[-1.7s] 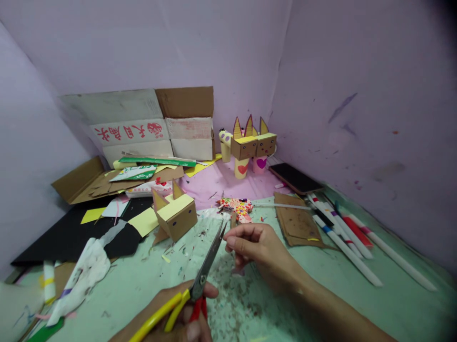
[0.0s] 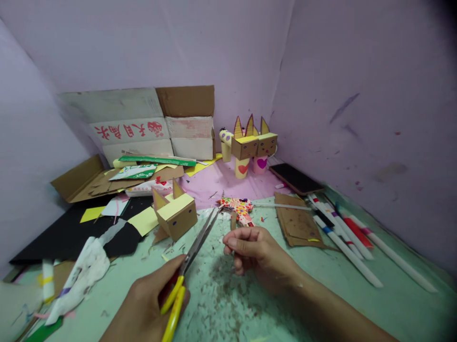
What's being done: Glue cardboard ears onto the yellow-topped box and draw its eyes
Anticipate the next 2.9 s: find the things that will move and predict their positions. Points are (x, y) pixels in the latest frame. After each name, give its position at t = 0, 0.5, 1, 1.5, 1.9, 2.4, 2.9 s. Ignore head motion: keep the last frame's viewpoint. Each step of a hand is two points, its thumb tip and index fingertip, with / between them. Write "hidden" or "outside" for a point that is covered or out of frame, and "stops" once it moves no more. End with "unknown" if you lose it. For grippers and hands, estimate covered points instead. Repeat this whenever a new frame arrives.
scissors with red and yellow handles: (183, 270) (184, 263) (188, 261) (188, 262) (194, 273) (198, 266) (198, 266)
tiny paper piece: (224, 241) (231, 230) (233, 228) (231, 229) (222, 243) (209, 261) (207, 263)
left hand: (193, 289)/(198, 265) (170, 288)/(187, 252) (171, 283)/(184, 251) (170, 283)/(184, 253) (186, 297)/(199, 268) (184, 271)/(192, 272) (200, 268)/(213, 271)
right hand: (224, 240)/(224, 244) (231, 231)/(235, 239) (232, 230)/(237, 236) (231, 231)/(235, 237) (222, 241)/(220, 243) (216, 257)/(210, 259) (212, 261)/(205, 265)

